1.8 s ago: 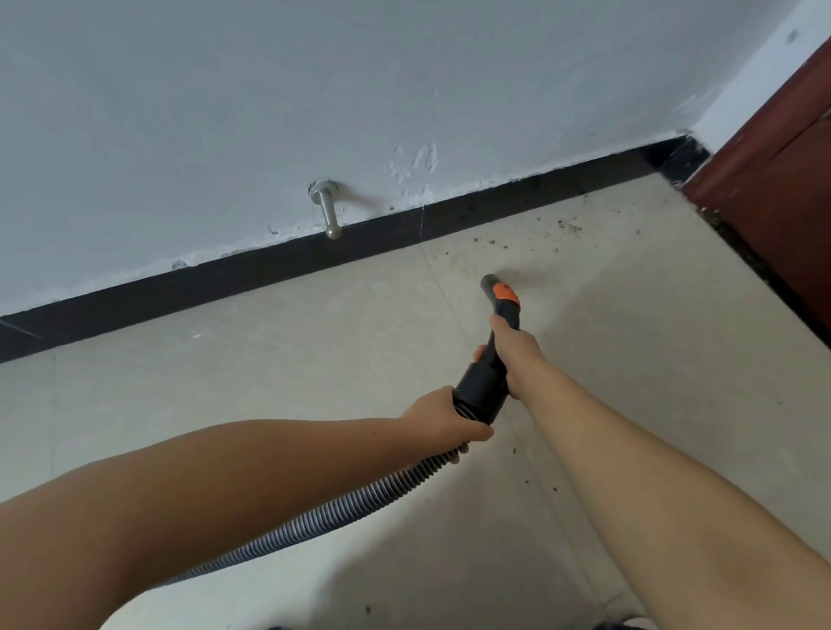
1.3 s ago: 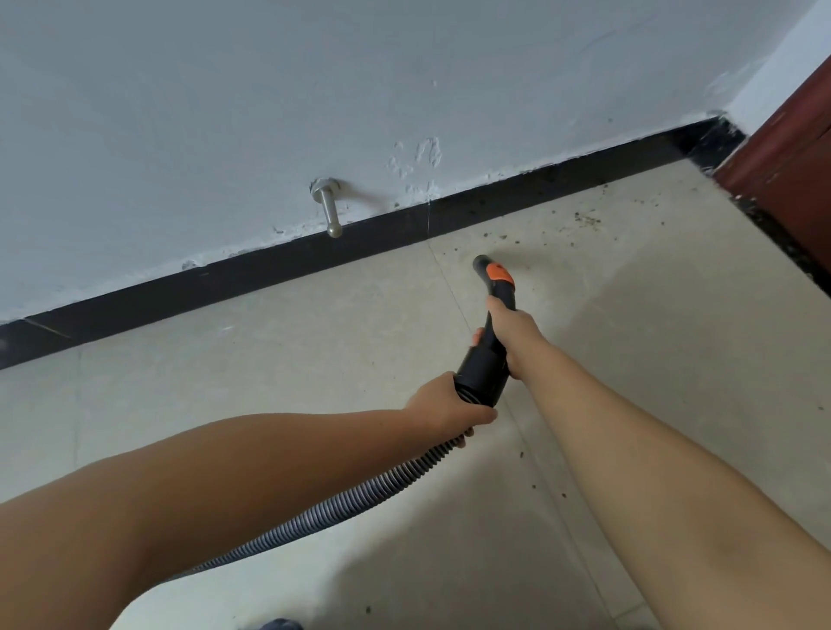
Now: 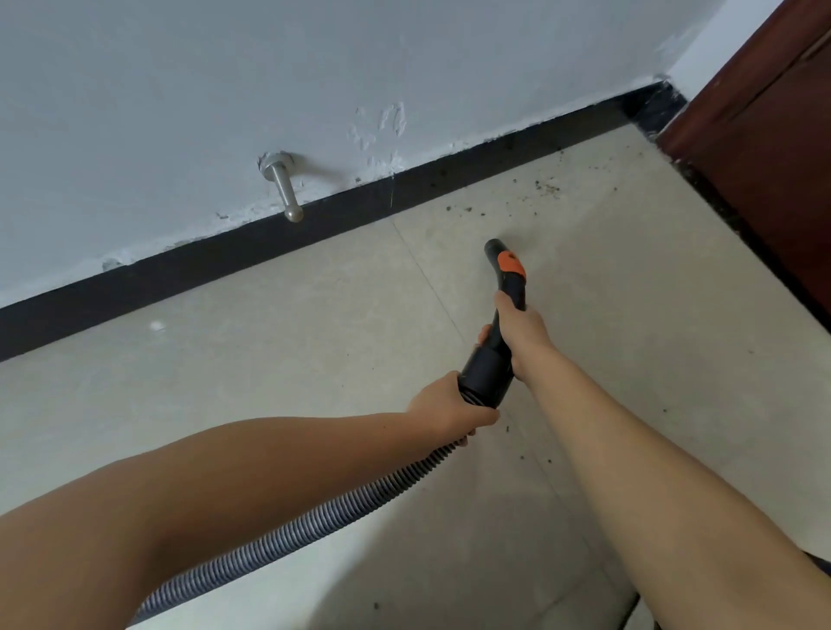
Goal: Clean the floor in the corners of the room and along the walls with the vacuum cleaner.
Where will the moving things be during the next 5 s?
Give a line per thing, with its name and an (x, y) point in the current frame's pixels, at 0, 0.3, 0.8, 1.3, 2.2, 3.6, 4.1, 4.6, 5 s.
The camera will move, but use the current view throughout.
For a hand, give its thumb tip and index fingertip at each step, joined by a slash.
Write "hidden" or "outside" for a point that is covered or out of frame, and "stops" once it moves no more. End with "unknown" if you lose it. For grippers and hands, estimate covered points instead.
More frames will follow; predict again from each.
black vacuum hose with orange-trimmed handle: (486, 375) (512, 391) (512, 362) (529, 322) (520, 327) (598, 328) (581, 269) (560, 278) (578, 264)
left hand: (495, 415)/(479, 395) (523, 433)/(507, 410) (529, 402)/(506, 381) (552, 357)/(529, 347) (549, 355)/(522, 347) (625, 365)/(600, 352) (611, 298)/(589, 294) (589, 302)/(563, 296) (606, 288)/(581, 282)
right hand: (494, 298)/(494, 310) (519, 312)/(518, 325) (508, 288)/(509, 302) (514, 251)/(513, 272) (494, 256)/(496, 270) (581, 260)/(582, 276) (546, 213)/(549, 230) (527, 218)/(535, 228) (555, 202)/(557, 216)

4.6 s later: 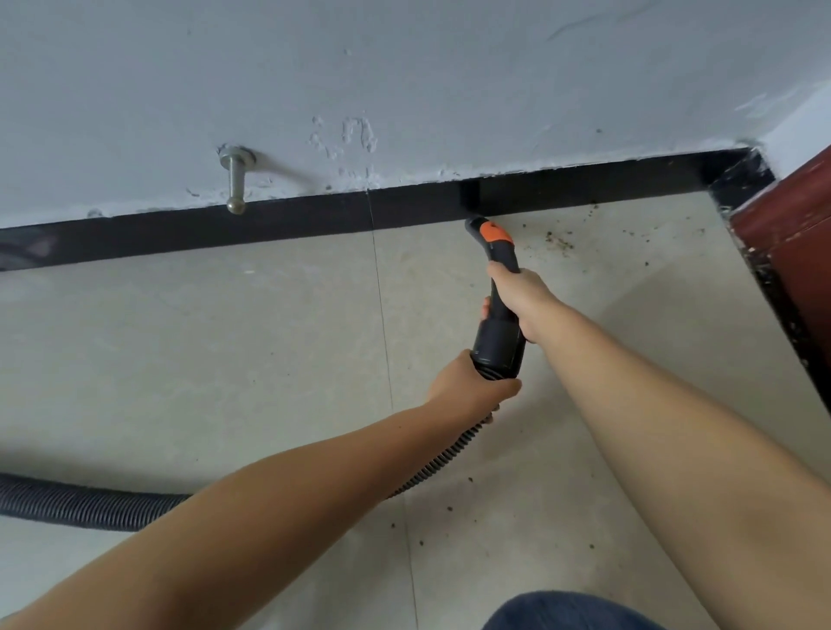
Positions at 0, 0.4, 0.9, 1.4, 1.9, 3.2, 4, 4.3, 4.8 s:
black vacuum hose with orange-trimmed handle: (499, 347) (530, 339) (541, 403) (526, 378) (575, 401) (537, 350) (564, 351) (584, 332) (614, 347)
left hand: (515, 385)/(496, 369) (543, 376)/(524, 359) (552, 447)/(531, 420) (535, 423)/(519, 403) (579, 443)/(560, 416) (549, 390)/(528, 373) (582, 384)/(558, 368) (610, 364)/(583, 355) (639, 384)/(613, 373)
right hand: (487, 270)/(492, 283) (527, 261)/(530, 278) (547, 316)/(545, 330) (531, 298)/(529, 314) (598, 318)/(590, 333) (548, 273)/(544, 290) (556, 269)/(558, 281) (550, 253)/(558, 267) (591, 265)/(596, 284)

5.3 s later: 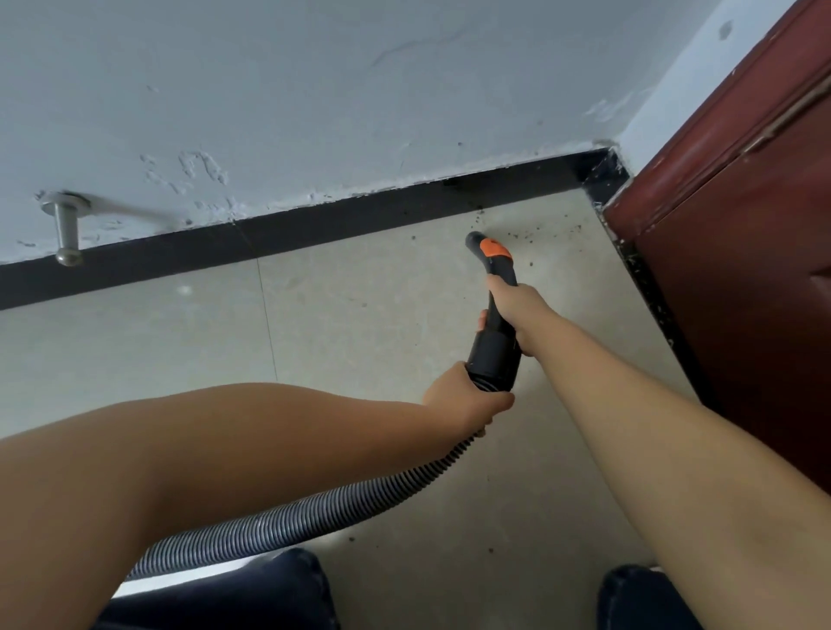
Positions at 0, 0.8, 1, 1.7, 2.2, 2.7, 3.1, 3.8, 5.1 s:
black vacuum hose with orange-trimmed handle: (493, 360) (512, 317) (503, 328) (476, 341) (551, 410) (543, 376) (539, 359) (595, 377) (604, 324)
left hand: (509, 397)/(489, 383) (527, 350)/(505, 338) (520, 360)/(500, 350) (498, 376)/(476, 368) (562, 453)/(541, 427) (557, 416)/(535, 394) (555, 397)/(532, 379) (607, 413)/(586, 393) (612, 358)/(592, 339)
right hand: (486, 281)/(489, 297) (507, 244)/(506, 263) (491, 253)/(493, 271) (449, 267)/(452, 285) (555, 326)/(553, 341) (544, 297)/(543, 314) (534, 281)/(531, 298) (601, 299)/(593, 316) (613, 256)/(612, 273)

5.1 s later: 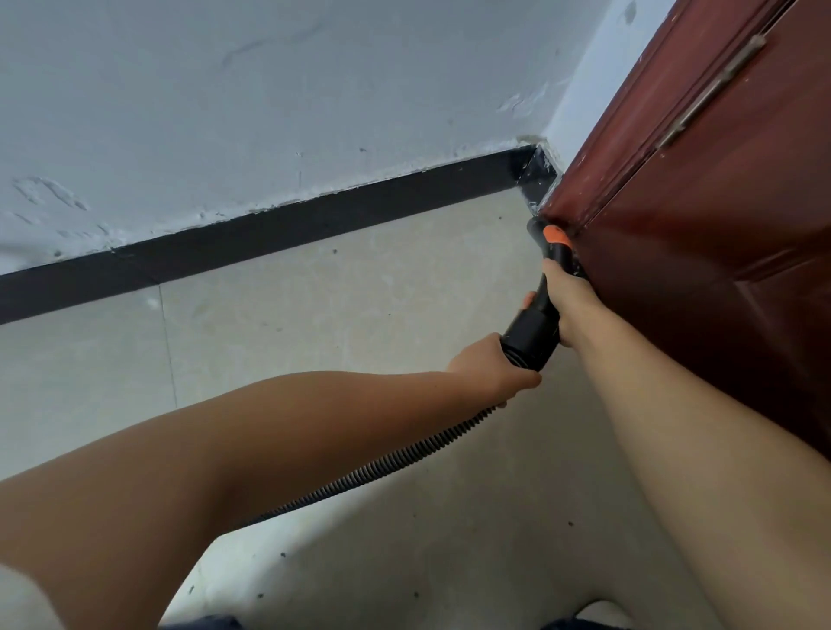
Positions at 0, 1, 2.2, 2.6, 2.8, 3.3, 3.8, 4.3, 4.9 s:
black vacuum hose with orange-trimmed handle: (530, 339) (496, 336) (476, 439) (429, 463) (404, 421) (422, 399) (510, 347) (510, 362) hidden
left hand: (534, 378)/(517, 356) (516, 377)/(495, 368) unknown
right hand: (539, 263)/(538, 282) (468, 258)/(474, 277) (405, 362)/(421, 377) (326, 405)/(358, 409) (325, 361)/(347, 381) (392, 317)/(404, 336) (518, 276)/(516, 294) (509, 280)/(510, 299) unknown

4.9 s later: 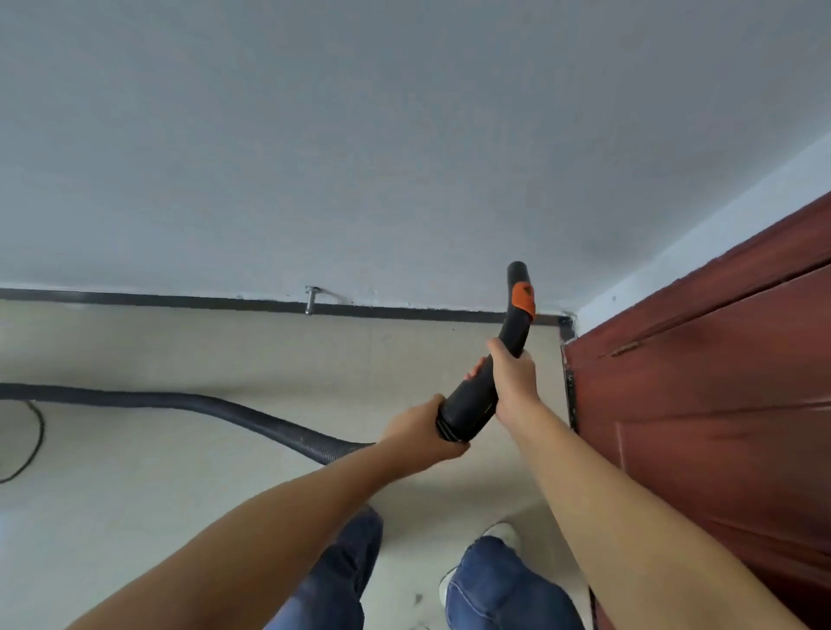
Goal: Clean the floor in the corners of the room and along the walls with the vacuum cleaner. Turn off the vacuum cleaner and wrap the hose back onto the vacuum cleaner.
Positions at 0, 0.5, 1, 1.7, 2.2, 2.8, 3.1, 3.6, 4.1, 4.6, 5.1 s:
black vacuum hose with orange-trimmed handle: (467, 409) (138, 445) outside hidden hidden outside outside outside outside outside outside
left hand: (467, 443)/(452, 417) (181, 495)/(125, 474) outside outside outside outside outside outside outside outside outside
right hand: (486, 346)/(491, 351) (48, 302)/(105, 272) unknown

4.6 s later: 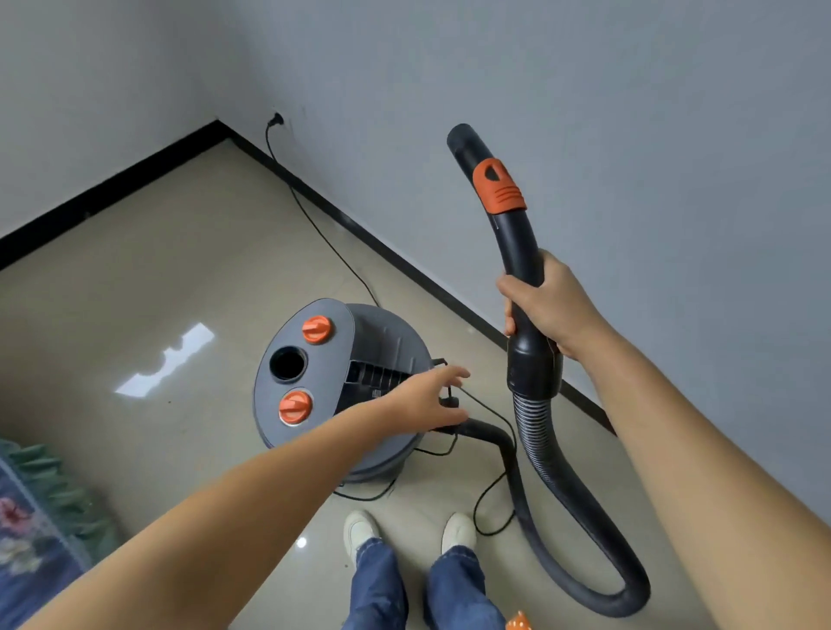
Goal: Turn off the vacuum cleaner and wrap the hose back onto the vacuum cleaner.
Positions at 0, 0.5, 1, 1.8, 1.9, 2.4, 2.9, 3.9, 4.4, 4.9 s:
black vacuum hose with orange-trimmed handle: (534, 365) (733, 454) (681, 525) (635, 532) (634, 520) (605, 501) (616, 530) (811, 345) hidden hidden
black power cord: (493, 485) (493, 485) (493, 485) (592, 462) (611, 456) (590, 470) (634, 402) (612, 465) stops
left hand: (469, 414)/(471, 372) (749, 502)/(718, 464) (517, 491)/(511, 484) (555, 464)/(563, 453) (572, 453)/(577, 456) (562, 446)/(556, 445) (586, 463)/(584, 464) (811, 268)/(793, 273) unknown
right hand: (496, 283)/(502, 272) (713, 370)/(721, 355) (641, 473)/(644, 466) (594, 492)/(594, 484) (588, 483)/(587, 473) (571, 466)/(558, 459) (597, 388)/(592, 398) (651, 467)/(659, 422) unknown

